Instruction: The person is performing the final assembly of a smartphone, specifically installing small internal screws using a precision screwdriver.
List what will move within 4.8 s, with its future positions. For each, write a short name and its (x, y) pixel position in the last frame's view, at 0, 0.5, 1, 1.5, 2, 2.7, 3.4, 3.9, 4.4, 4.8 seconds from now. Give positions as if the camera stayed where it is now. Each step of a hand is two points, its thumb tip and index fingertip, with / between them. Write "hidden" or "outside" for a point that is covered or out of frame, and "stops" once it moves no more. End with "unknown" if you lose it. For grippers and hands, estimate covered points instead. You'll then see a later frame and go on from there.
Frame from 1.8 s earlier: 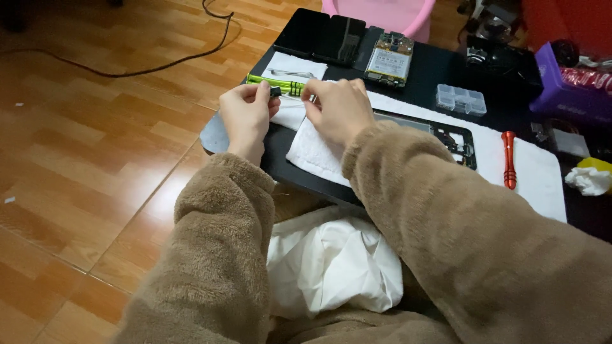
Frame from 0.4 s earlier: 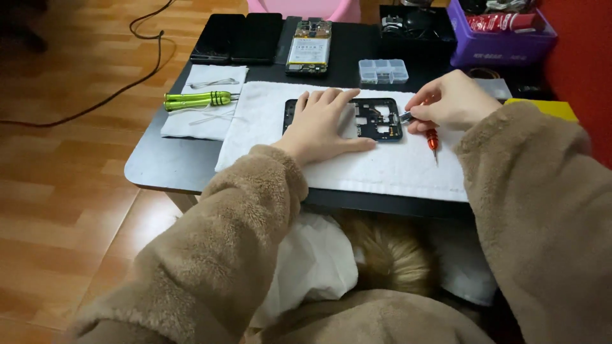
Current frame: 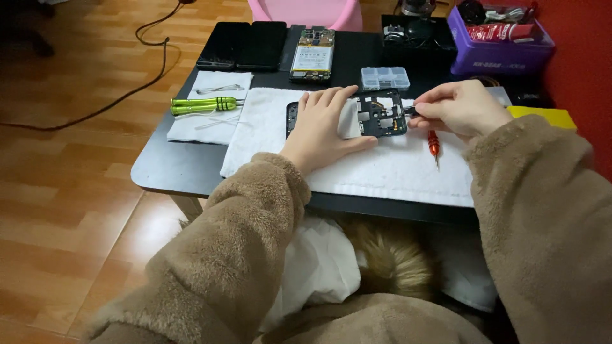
right hand: (420, 107)/(420, 102) (421, 103)/(419, 100) (425, 99)/(425, 94) (426, 98)/(426, 93) (426, 99)/(424, 92) (449, 92)/(458, 75) (413, 119)/(431, 83) (424, 123)/(459, 84) (418, 122)/(423, 95) (429, 126)/(420, 105)

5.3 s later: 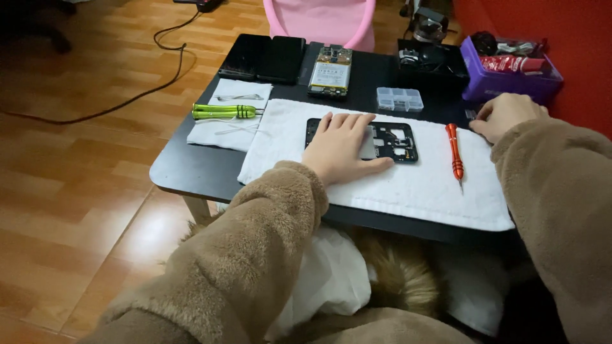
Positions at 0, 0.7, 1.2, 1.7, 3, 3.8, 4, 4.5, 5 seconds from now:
small silver metal bracket: hidden (474, 118) (417, 142) (403, 148) (409, 143) (409, 143) (406, 144) (403, 146) (399, 146)
left hand: (389, 164)/(371, 115) (397, 179)/(376, 112) (387, 147)/(381, 111) (380, 148)/(382, 148) (403, 146)/(406, 142) (400, 147)/(406, 137) (398, 152)/(401, 140) (400, 154)/(398, 147) (375, 143)/(387, 140)
right hand: (474, 126)/(481, 123) (474, 129)/(477, 122) (424, 143)/(418, 136) (413, 155)/(410, 146) (407, 147)/(417, 142) (411, 152)/(411, 142) (409, 155)/(411, 144) (406, 157)/(407, 148) (409, 159)/(406, 149)

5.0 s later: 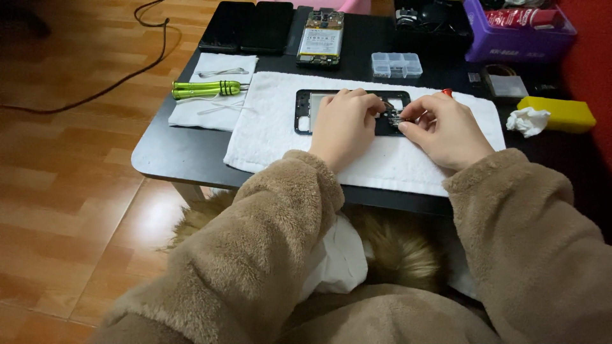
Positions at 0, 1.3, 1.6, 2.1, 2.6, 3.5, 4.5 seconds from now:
left hand: (368, 115)/(381, 111) (370, 117)/(382, 119) (370, 117)/(382, 119) (370, 117)/(382, 118) (370, 117)/(381, 121) (385, 125)/(382, 126) (386, 125)/(381, 124)

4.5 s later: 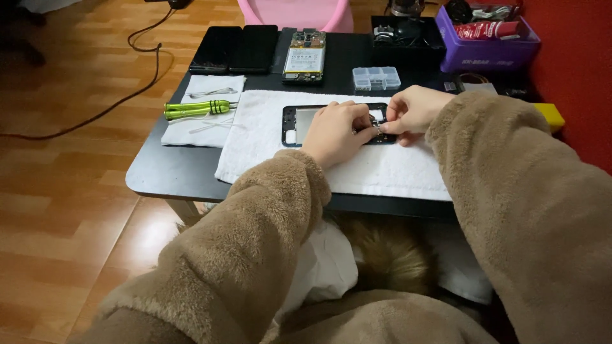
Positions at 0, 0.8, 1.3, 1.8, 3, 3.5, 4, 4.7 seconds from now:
red precision screwdriver: hidden hidden (430, 119) (415, 95) (458, 93) stops
small silver metal bracket: (376, 123) (388, 128) stops
clear plastic compartment box: (376, 78) (376, 78) (376, 78) (376, 78) (384, 78) (387, 76) stops
left hand: (371, 132)/(366, 132) (370, 128)/(366, 127) (374, 127)/(365, 126) (373, 151)/(365, 86) (374, 94)/(377, 91) (380, 95)/(379, 87) (377, 84)/(374, 86) (383, 82)/(375, 82)
right hand: (384, 135)/(389, 127) (404, 124)/(404, 117) (430, 118)/(430, 92) (406, 83)/(419, 89) (439, 82)/(438, 92) (438, 81)/(437, 91) (430, 84)/(431, 92) (429, 84)/(430, 90)

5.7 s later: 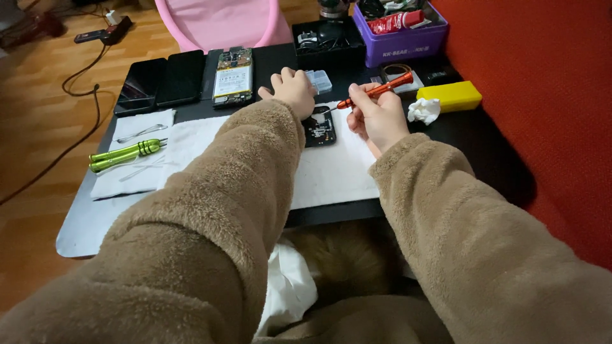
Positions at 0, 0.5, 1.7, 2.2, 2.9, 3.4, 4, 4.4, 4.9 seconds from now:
red precision screwdriver: (374, 92) (378, 90) (388, 104) (380, 110) (367, 119) (371, 111) (327, 77) (341, 64) (344, 75)
left hand: (312, 90)/(304, 90) (299, 87)/(296, 85) (292, 127)/(287, 119) (249, 116)/(249, 112) (340, 119)/(341, 109) (307, 113)/(308, 102) (277, 125)/(280, 114) (285, 107)/(277, 101) (299, 99)/(295, 78)
right hand: (352, 85)/(355, 92) (357, 82)/(360, 89) (368, 92)/(356, 98) (359, 100)/(347, 106) (347, 109)/(337, 109) (356, 101)/(342, 105) (332, 78)/(319, 73) (334, 68)/(335, 69) (322, 88)/(326, 75)

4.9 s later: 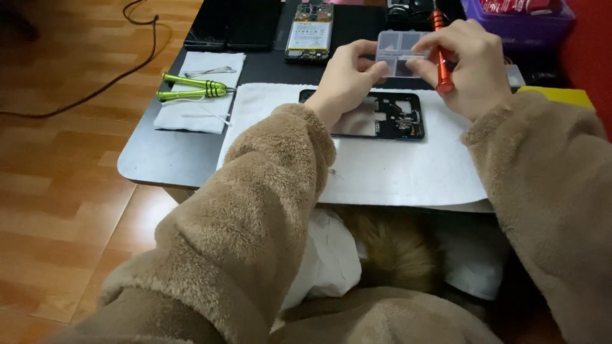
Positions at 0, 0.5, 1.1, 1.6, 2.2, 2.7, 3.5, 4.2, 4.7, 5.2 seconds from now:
black phone frame: (363, 115) (363, 115) (368, 112) (370, 110) (366, 113) (366, 113) (358, 114) (482, 54) (386, 146) (396, 152)
red precision screwdriver: (441, 53) (453, 56) (486, 44) (487, 48) (473, 71) (440, 66) (435, 69) (572, 77) (457, 137) (461, 141)
clear plastic compartment box: (405, 54) (415, 57) (445, 50) (453, 50) (437, 53) stops
large white towel: (361, 150) (361, 150) (361, 150) (361, 150) (361, 150) (367, 142) (359, 141) (370, 128) (365, 171) (372, 177)
left hand: (380, 71)/(379, 47) (382, 71)/(384, 48) (398, 118)/(373, 67) (384, 135)/(378, 78) (355, 69)/(353, 47) (295, 77)/(295, 69) (287, 70)/(287, 66) (260, 29)/(277, 24) (374, 92)/(374, 86) (429, 99)/(425, 95)
right hand: (409, 63)/(419, 49) (421, 62)/(436, 35) (459, 51)/(472, 36) (463, 54)/(481, 39) (449, 54)/(454, 55) (434, 87)/(429, 79) (409, 131)/(428, 85) (519, 102)/(551, 55) (421, 193)/(451, 162) (416, 190)/(439, 124)

